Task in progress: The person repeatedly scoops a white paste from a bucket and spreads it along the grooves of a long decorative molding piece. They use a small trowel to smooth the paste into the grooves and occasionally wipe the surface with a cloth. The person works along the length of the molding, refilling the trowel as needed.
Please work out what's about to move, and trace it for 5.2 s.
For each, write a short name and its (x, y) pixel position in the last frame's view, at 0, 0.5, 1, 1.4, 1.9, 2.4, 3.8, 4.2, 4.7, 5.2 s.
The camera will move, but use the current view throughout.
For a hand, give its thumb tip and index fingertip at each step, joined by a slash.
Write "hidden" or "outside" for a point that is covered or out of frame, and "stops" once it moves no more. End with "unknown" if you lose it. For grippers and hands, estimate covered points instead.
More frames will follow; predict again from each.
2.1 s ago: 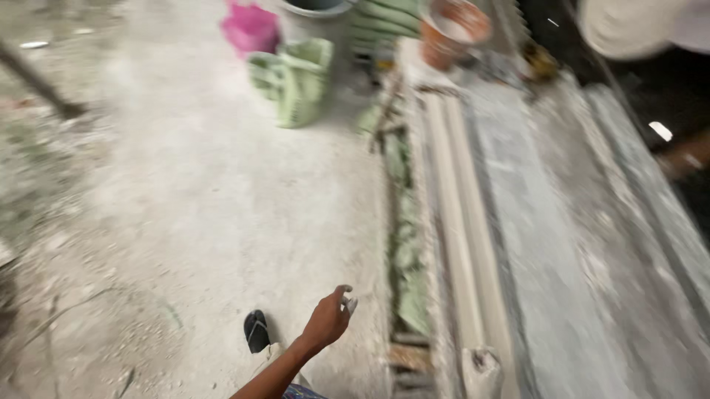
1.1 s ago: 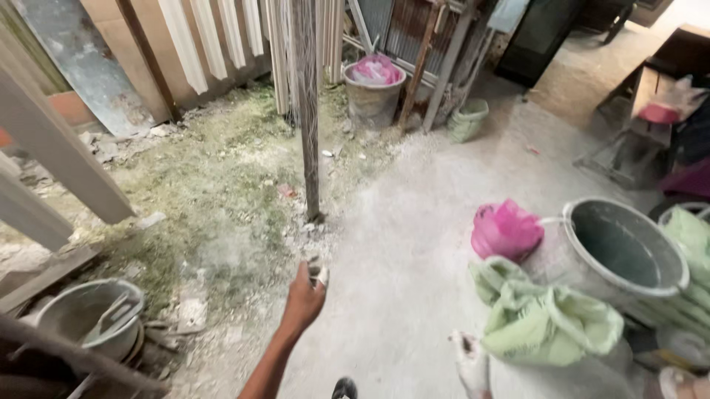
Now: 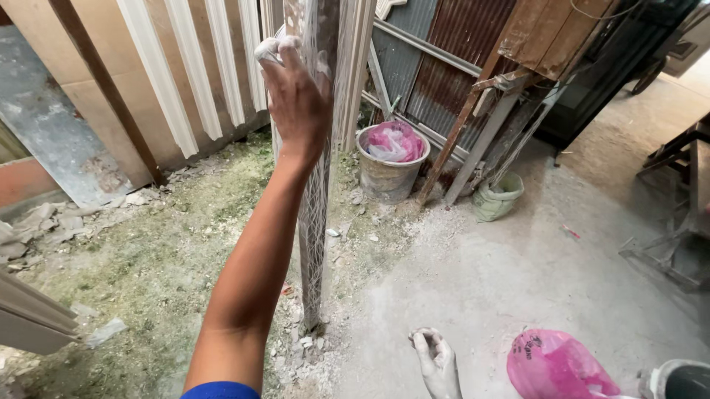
bundle of white fiber strands: (313, 188) (307, 171) (290, 231) hidden hidden hidden hidden hidden hidden hidden
left hand: (319, 67)/(296, 49) (309, 71)/(317, 68) (426, 48)/(419, 47) outside outside unknown
right hand: (419, 337)/(415, 336) (422, 339)/(417, 339) (448, 397)/(449, 393) outside outside unknown

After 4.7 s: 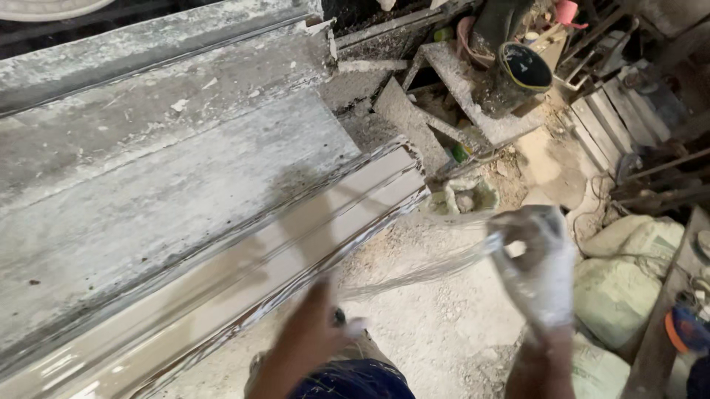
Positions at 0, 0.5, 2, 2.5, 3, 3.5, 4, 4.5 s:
bundle of white fiber strands: (416, 275) (416, 235) (278, 258) (276, 262) (267, 271) (250, 285) (237, 296) (205, 319)
left hand: (356, 331)/(330, 282) (371, 267)/(379, 258) (135, 360)/(129, 368) (112, 385)/(109, 385) (99, 391)/(105, 390) (106, 393)/(120, 376) (132, 372)/(129, 357) outside
right hand: (491, 232)/(493, 219) (466, 212)/(465, 206) (416, 208)/(414, 189) (402, 203)/(422, 191) (392, 208)/(413, 189) (357, 233)/(362, 225) (302, 267)/(307, 262) (300, 276)/(302, 262)

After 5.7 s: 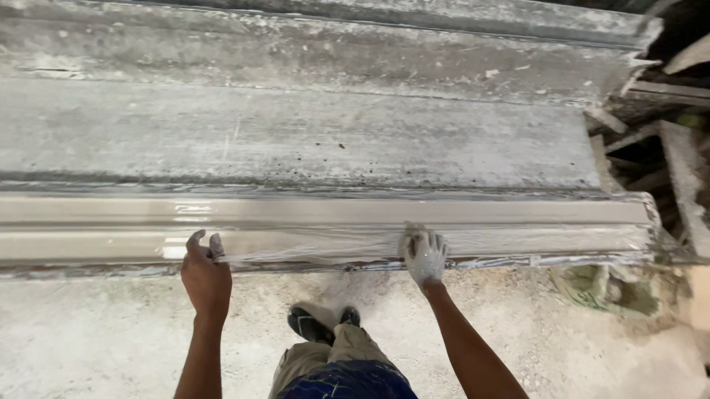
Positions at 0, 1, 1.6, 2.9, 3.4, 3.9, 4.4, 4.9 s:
bundle of white fiber strands: (316, 242) (229, 242) (182, 240) (80, 238) (50, 233) (4, 242) outside outside
left hand: (217, 237)/(202, 232) (96, 232)/(92, 225) (19, 235)/(6, 217) outside outside outside outside outside
right hand: (408, 243)/(416, 236) (340, 251)/(346, 243) (298, 251)/(308, 232) (203, 244)/(212, 235) (159, 240)/(168, 239) (90, 242)/(103, 240) outside/(8, 235) outside

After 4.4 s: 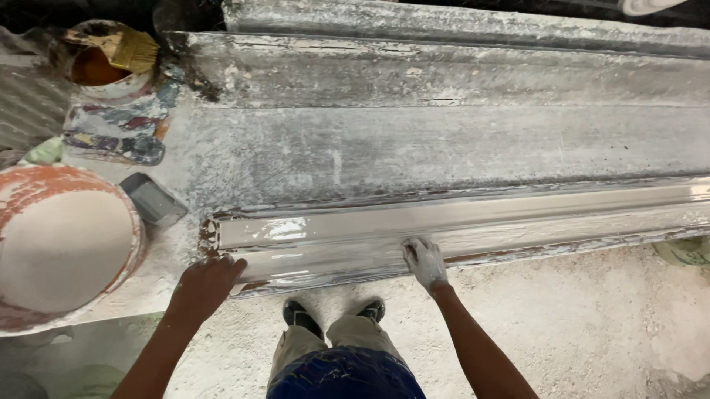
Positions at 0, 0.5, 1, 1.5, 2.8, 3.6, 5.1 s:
left hand: (229, 272)/(239, 263) (241, 287)/(240, 272) (229, 291)/(231, 273) (242, 300)/(246, 289) outside outside unknown
right hand: (404, 250)/(405, 245) (357, 257)/(361, 255) (310, 275)/(309, 267) (281, 295)/(272, 286) outside outside outside

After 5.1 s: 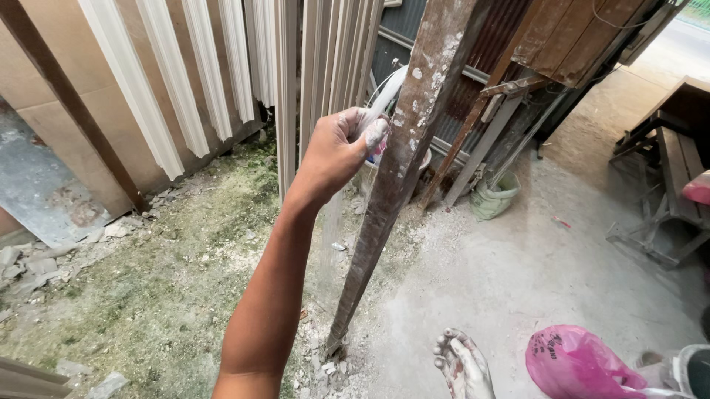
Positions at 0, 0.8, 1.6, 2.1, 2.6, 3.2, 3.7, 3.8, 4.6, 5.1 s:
bundle of white fiber strands: (338, 199) hidden outside hidden hidden hidden hidden hidden hidden hidden
left hand: (384, 127)/(388, 130) (372, 344)/(384, 318) outside unknown
right hand: (457, 342)/(449, 333) (450, 385)/(450, 362) outside unknown

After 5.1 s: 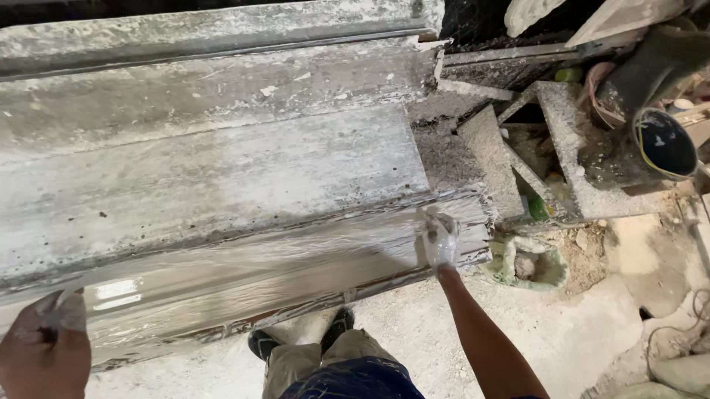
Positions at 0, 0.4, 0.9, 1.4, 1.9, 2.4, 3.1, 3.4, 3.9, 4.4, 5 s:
bundle of white fiber strands: (261, 246) (236, 249) (261, 242) (280, 245) (251, 247) (206, 262) (191, 259) (163, 263) (120, 272) (72, 285) (29, 293)
left hand: (75, 305)/(67, 302) (14, 304)/(19, 298) (65, 287)/(66, 286) (83, 306)/(82, 311) (100, 299)/(97, 297) outside outside (2, 279)/(7, 281) outside outside outside
right hand: (425, 231)/(429, 221) (399, 240)/(410, 222) (434, 220)/(445, 214) (462, 214)/(478, 208) (371, 225)/(377, 224) (358, 235)/(366, 223) (373, 213)/(379, 211) (284, 242)/(293, 237) (238, 251)/(247, 244) (253, 255)/(264, 239) (189, 256)/(195, 248)

